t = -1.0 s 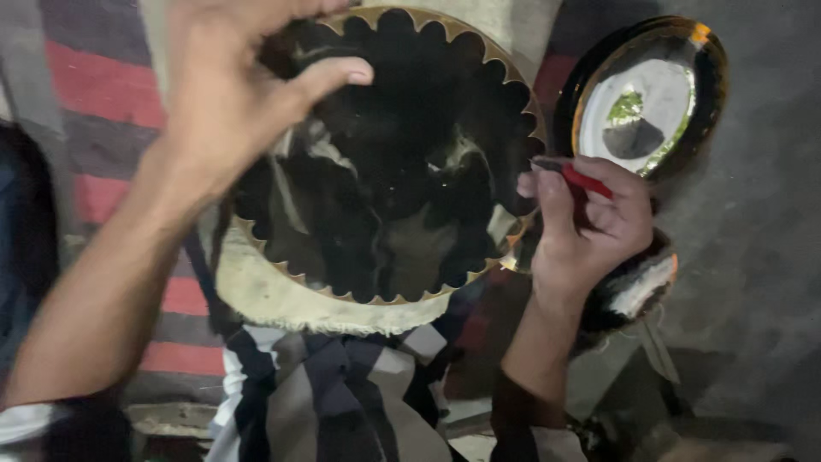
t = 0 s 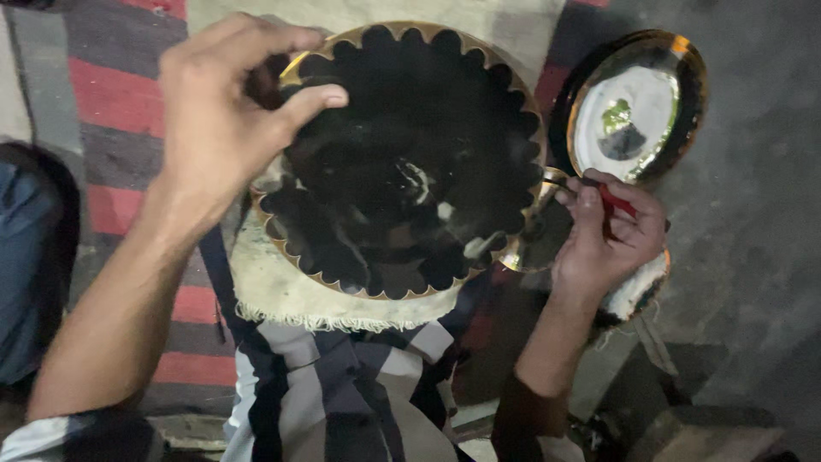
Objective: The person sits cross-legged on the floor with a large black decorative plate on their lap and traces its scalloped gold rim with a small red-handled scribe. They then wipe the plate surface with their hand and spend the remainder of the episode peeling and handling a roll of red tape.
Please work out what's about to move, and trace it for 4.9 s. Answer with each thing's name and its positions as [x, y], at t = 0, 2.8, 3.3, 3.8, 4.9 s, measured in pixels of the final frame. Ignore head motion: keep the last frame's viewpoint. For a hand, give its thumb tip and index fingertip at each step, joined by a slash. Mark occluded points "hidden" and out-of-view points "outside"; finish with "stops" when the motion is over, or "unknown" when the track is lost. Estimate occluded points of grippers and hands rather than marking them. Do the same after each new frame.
large black plate with scalloped gold rim: [398, 160] hidden [399, 206] stops
small red-handled scribe: [605, 196] [553, 172] [554, 194] [555, 201] [550, 209]
right hand: [589, 189]/[614, 184] [542, 170]/[548, 160] [542, 195]/[547, 186] [543, 202]/[546, 191] [539, 210]/[545, 200]

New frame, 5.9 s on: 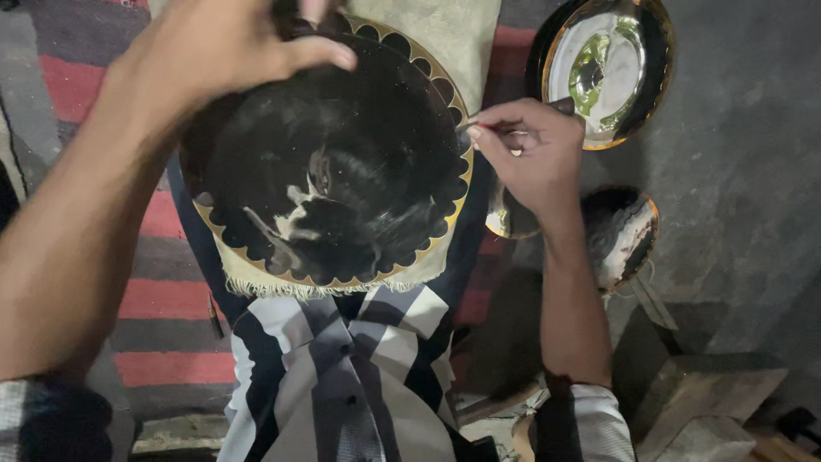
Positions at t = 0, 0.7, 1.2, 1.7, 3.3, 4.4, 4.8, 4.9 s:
large black plate with scalloped gold rim: [327, 149] [327, 151] [332, 154] hidden [322, 165] [317, 171] [324, 164] [321, 165]
small red-handled scribe: [486, 126] [486, 133] [486, 148] [481, 133] [479, 135] [478, 168] [485, 153] [484, 163]
left hand: [332, 58]/[284, 21] [302, 57]/[255, 32] [276, 54]/[211, 60] unknown
right hand: [475, 132]/[480, 119] [475, 138]/[479, 126] [477, 148]/[479, 140] [472, 139]/[477, 128] [470, 143]/[474, 131] [468, 172]/[471, 162] [473, 161]/[478, 152] [472, 172]/[477, 161]

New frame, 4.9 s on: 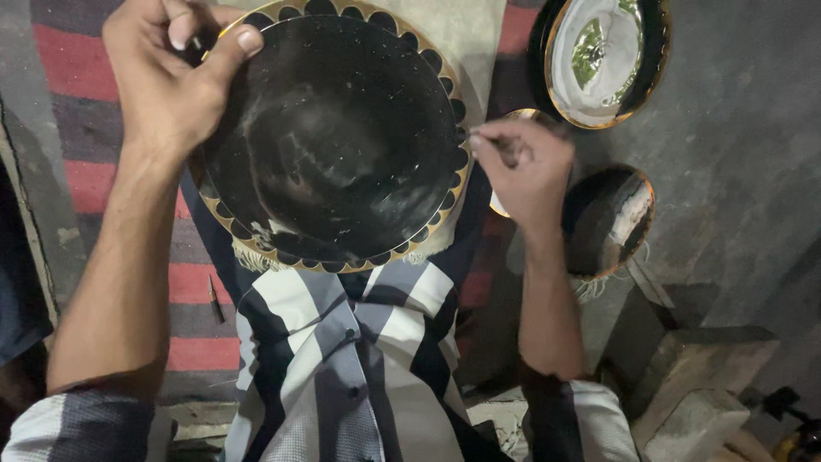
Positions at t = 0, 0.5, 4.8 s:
left hand: [245, 34]/[182, 56] [230, 46]/[175, 65] unknown
right hand: [477, 143]/[482, 133] [478, 152]/[483, 142] [492, 135]/[503, 125]

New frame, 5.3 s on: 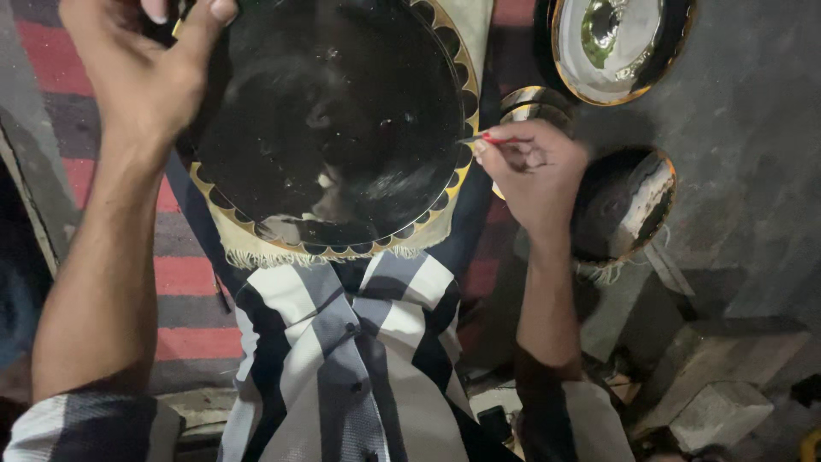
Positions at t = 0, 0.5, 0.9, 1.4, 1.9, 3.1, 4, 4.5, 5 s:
left hand: [207, 22]/[170, 10] [236, 3]/outside [240, 14]/outside [190, 29]/[152, 54] unknown

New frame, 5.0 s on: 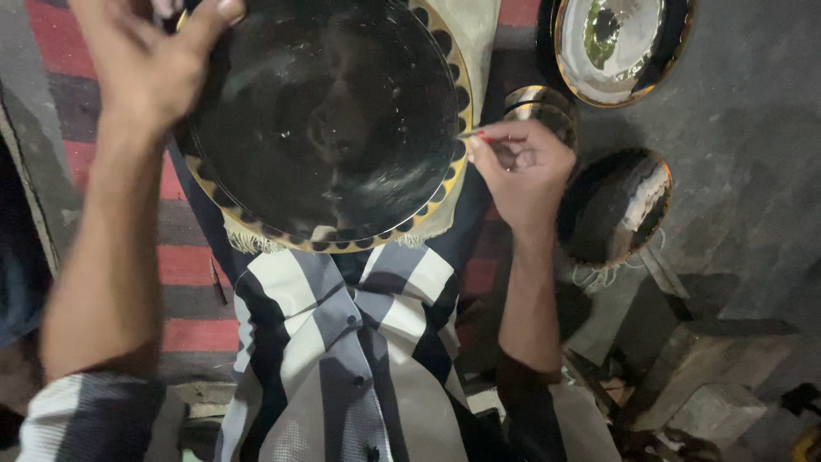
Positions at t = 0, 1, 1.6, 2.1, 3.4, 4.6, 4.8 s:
large black plate with scalloped gold rim: [323, 105] [322, 106] [323, 102] [326, 99] [327, 103] [344, 101] [358, 97]
small red-handled scribe: [489, 136] [489, 145] [491, 133] [499, 119] [496, 153] [495, 178] [507, 172]
left hand: [218, 15]/outside [187, 64]/[140, 85] [200, 37]/[160, 34] [227, 33]/[200, 6] [196, 64]/[139, 84] [191, 85]/[145, 79] [211, 148]/[159, 113]
right hand: [477, 141]/[487, 131] [475, 149]/[484, 139] [477, 140]/[488, 130] [484, 125]/[497, 116] [481, 154]/[493, 148] [474, 178]/[495, 166] [486, 171]/[512, 156]

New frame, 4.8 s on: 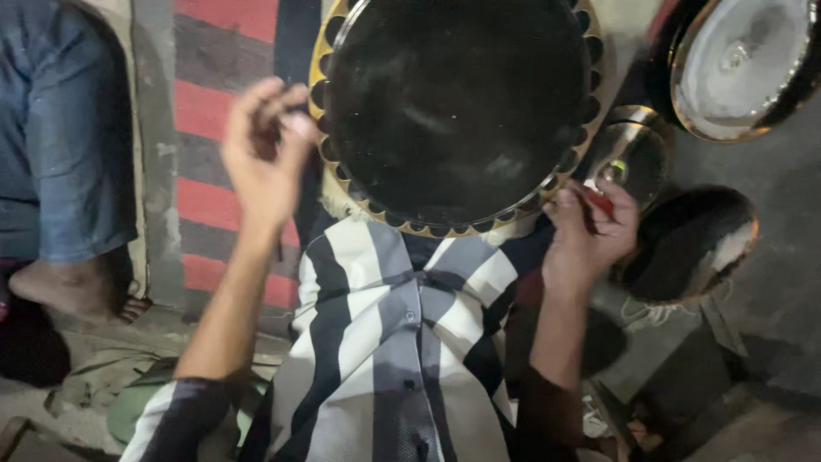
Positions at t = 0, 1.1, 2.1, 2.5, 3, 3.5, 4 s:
large black plate with scalloped gold rim: [454, 92] [479, 71] outside outside outside outside outside
small red-handled scribe: [593, 196] [616, 213] [522, 188] [439, 217] [435, 215] [436, 215] [622, 175]
left hand: [312, 119]/[272, 76] [354, 180]/[328, 111] [385, 130]/[362, 101] [379, 140]/[364, 107] [381, 140]/[367, 106] [344, 114]/[331, 80] [292, 100]/[287, 79]
right hand: [570, 191]/[601, 181] [603, 170]/[619, 192] [513, 142]/[522, 136] [427, 182]/[429, 148] [427, 183]/[424, 151] [432, 183]/[429, 156] [604, 132]/[624, 132]

